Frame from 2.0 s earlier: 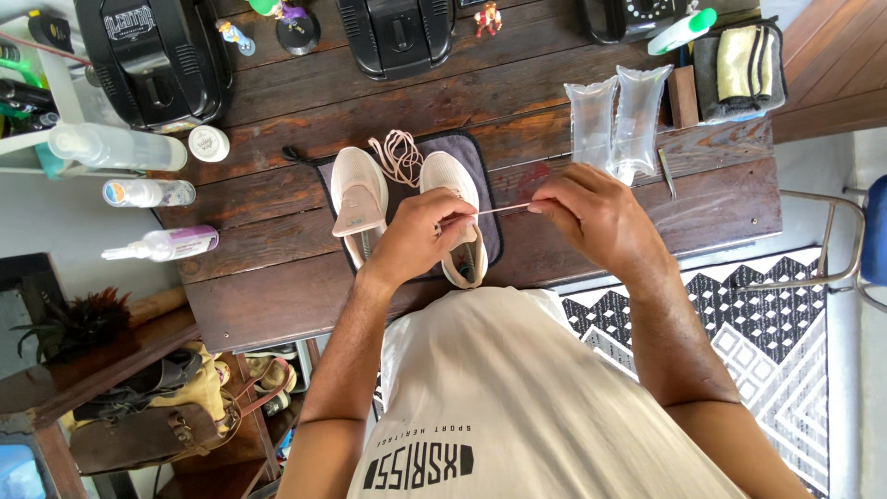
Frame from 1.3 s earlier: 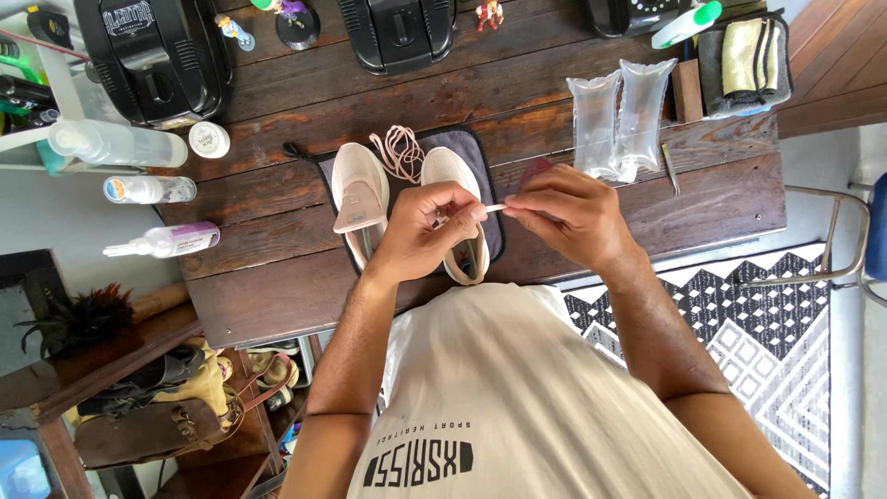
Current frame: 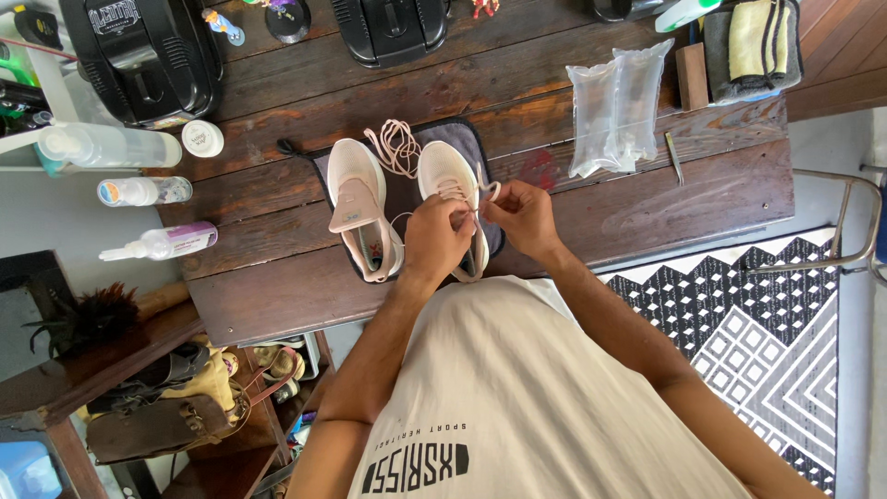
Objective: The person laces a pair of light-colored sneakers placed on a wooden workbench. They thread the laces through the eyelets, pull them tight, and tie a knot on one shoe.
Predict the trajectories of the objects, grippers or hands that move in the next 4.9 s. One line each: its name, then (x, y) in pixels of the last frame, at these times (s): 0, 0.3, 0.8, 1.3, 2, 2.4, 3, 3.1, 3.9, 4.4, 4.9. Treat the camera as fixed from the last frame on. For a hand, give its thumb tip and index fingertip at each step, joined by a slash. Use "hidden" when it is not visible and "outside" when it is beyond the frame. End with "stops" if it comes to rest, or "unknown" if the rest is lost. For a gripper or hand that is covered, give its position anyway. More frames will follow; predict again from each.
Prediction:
pale pink shoelace: (460, 195) (459, 196) (458, 193) (459, 196) (446, 211) (444, 202) (452, 201) (452, 201) (456, 199) stops
left hand: (472, 218)/(467, 213) (471, 220)/(467, 218) (471, 218)/(468, 214) (464, 216)/(461, 216) (344, 259)/(350, 252) (421, 220)/(421, 205) (455, 219)/(448, 222) (449, 219)/(443, 224) (453, 198)/(457, 198) (459, 205)/(449, 194) (461, 214)/(445, 209)
right hand: (483, 204)/(487, 201) (478, 205)/(485, 200) (476, 207)/(479, 200) (468, 215)/(475, 204) (476, 212)/(479, 209) (476, 213)/(469, 195) (477, 217)/(469, 207) (477, 222)/(469, 208) (479, 199)/(465, 193) (471, 208)/(474, 200) (499, 195)/(504, 193)

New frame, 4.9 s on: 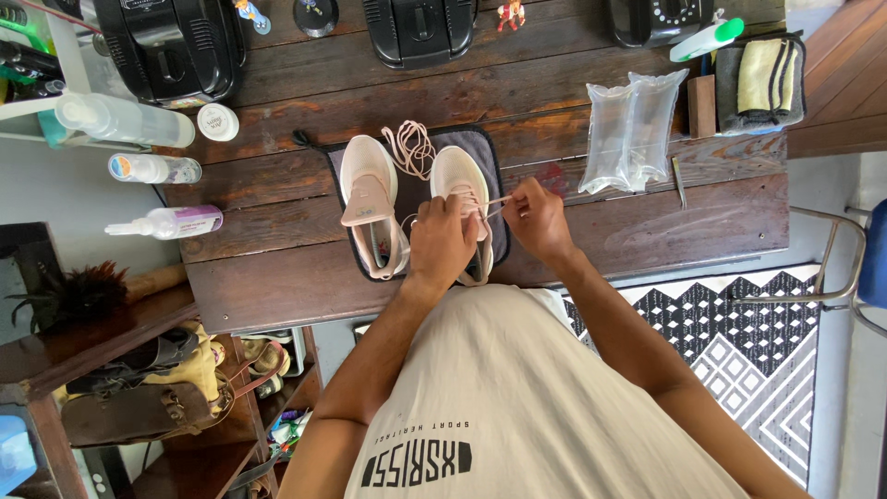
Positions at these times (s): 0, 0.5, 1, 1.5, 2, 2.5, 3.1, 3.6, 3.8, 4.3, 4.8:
pale pink shoelace: (473, 204) (464, 203) (459, 208) (460, 206) (457, 214) (454, 219) (436, 243) (453, 222) (451, 226) (432, 232) (439, 226)
left hand: (473, 217)/(458, 211) (454, 213)/(454, 225) (436, 214)/(436, 231) (455, 220)/(446, 231) (439, 220)/(440, 232) (436, 224)/(436, 243) (434, 251)/(430, 255) (404, 251)/(402, 236) (416, 250)/(413, 245) (421, 248)/(425, 239) (429, 249)/(431, 240)
right hand: (510, 202)/(516, 201) (475, 215)/(479, 186) (466, 230)/(473, 203) (480, 217)/(469, 189) (458, 233)/(446, 204) (461, 231)/(449, 209) (439, 233)/(442, 230) (505, 194)/(515, 201) (529, 246)/(537, 214) (436, 218)/(443, 238) (439, 214)/(451, 228)

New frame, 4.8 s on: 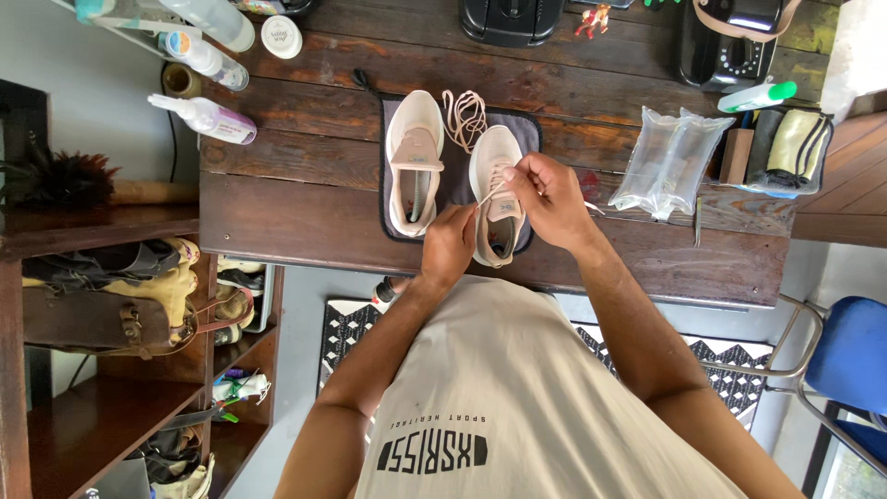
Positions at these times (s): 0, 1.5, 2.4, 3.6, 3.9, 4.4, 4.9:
pale pink shoelace: (496, 187) (497, 191) (494, 187) (518, 187) (520, 185) (512, 183) (511, 180)
left hand: (473, 212)/(477, 203) (484, 205)/(483, 201) (479, 207)/(477, 208) (494, 210)/(497, 195) (497, 210)/(498, 194) (504, 214)/(495, 216) (480, 175)/(482, 132)
right hand: (509, 170)/(514, 188) (498, 203)/(500, 198) (489, 212)/(493, 207) (592, 164)/(586, 164) (622, 152)/(614, 158) (525, 167)/(527, 161) (522, 187)/(520, 180)

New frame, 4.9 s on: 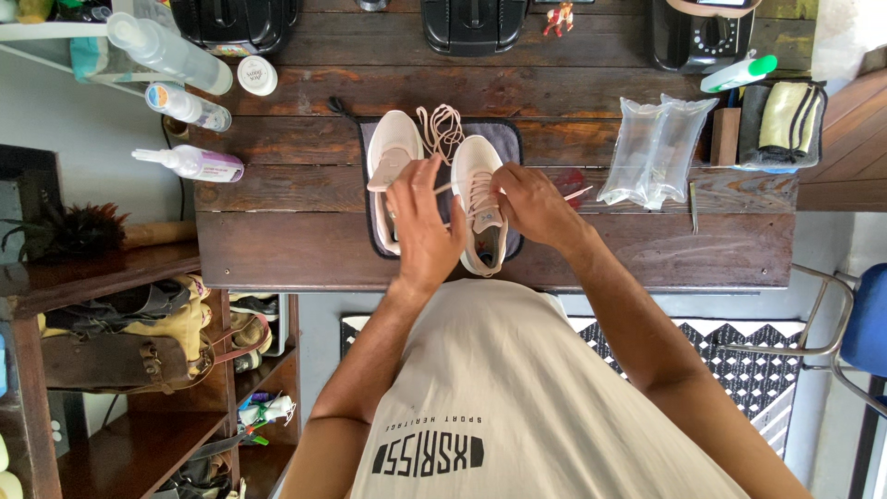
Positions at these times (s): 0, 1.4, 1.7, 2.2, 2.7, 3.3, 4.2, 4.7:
pale pink shoelace: (480, 195) (490, 199) (492, 197) (490, 195) (493, 192) (502, 191) (506, 198) (503, 198)
left hand: (444, 196)/(435, 157) (498, 216)/(503, 206) (492, 208)/(495, 204) (491, 208)/(492, 208) (494, 197)/(487, 207) (503, 185)/(490, 198) (527, 199)/(516, 209) (516, 192)/(504, 205)
right hand: (497, 198)/(494, 192) (509, 194)/(520, 196) (502, 195)/(512, 198) (506, 190)/(518, 202) (515, 192)/(511, 192) (522, 204)/(519, 202) (524, 208)/(525, 208) (519, 215)/(526, 210)

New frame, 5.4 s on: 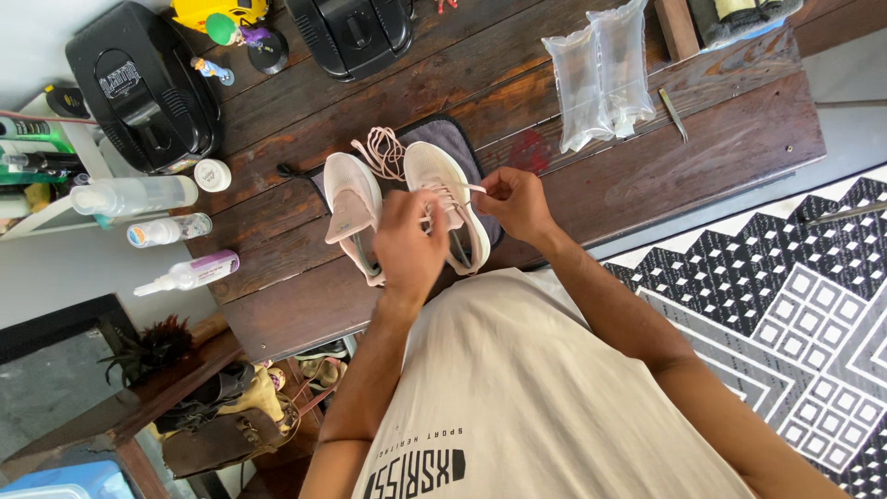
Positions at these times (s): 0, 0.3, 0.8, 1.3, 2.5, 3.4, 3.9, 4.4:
pale pink shoelace: (446, 194) (449, 196) (447, 195) (446, 194) (439, 201) (419, 213) (424, 202) (430, 201)
left hand: (435, 200)/(431, 193) (460, 219)/(456, 214) (462, 219)/(457, 215) (464, 218)/(461, 216) (431, 217)/(429, 216) (364, 227)/(357, 219) (427, 224)/(430, 207) (429, 222)/(433, 203)
right hand: (475, 198)/(479, 193) (476, 209)/(478, 199) (474, 211)/(476, 201) (469, 212)/(471, 199) (462, 214)/(466, 206) (453, 215)/(451, 204) stops

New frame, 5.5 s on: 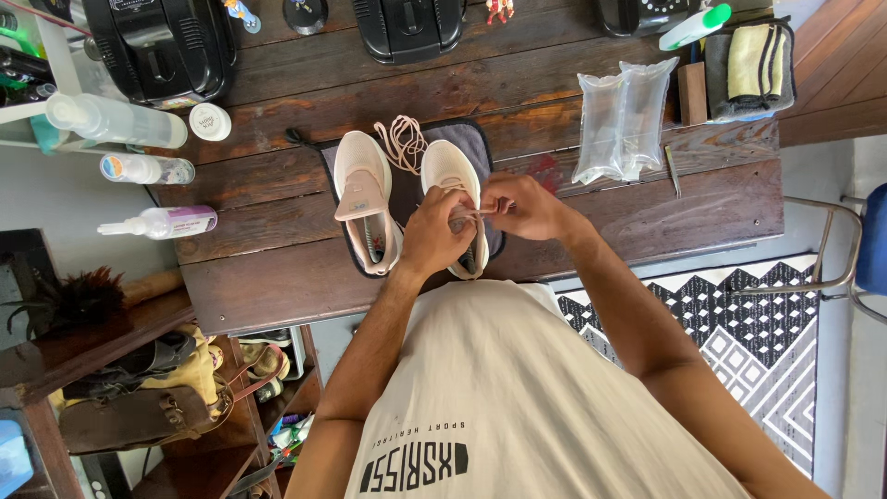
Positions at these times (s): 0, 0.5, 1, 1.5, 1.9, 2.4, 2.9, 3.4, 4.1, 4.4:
left hand: (470, 225)/(471, 208) (471, 228)/(466, 210) (472, 226)/(469, 206) (470, 221)/(465, 200) (447, 224)/(442, 217) (447, 227)/(442, 224) (432, 226)/(433, 234) (430, 232)/(429, 232) (411, 237)/(412, 231) (413, 235)/(421, 218)
right hand: (491, 219)/(487, 211) (485, 213)/(481, 209) (487, 215)/(473, 206) (479, 222)/(477, 213) (450, 235)/(455, 199) (454, 226)/(450, 201) (452, 231)/(448, 204) (458, 210)/(448, 198) (472, 194)/(477, 208) (524, 229)/(527, 206)

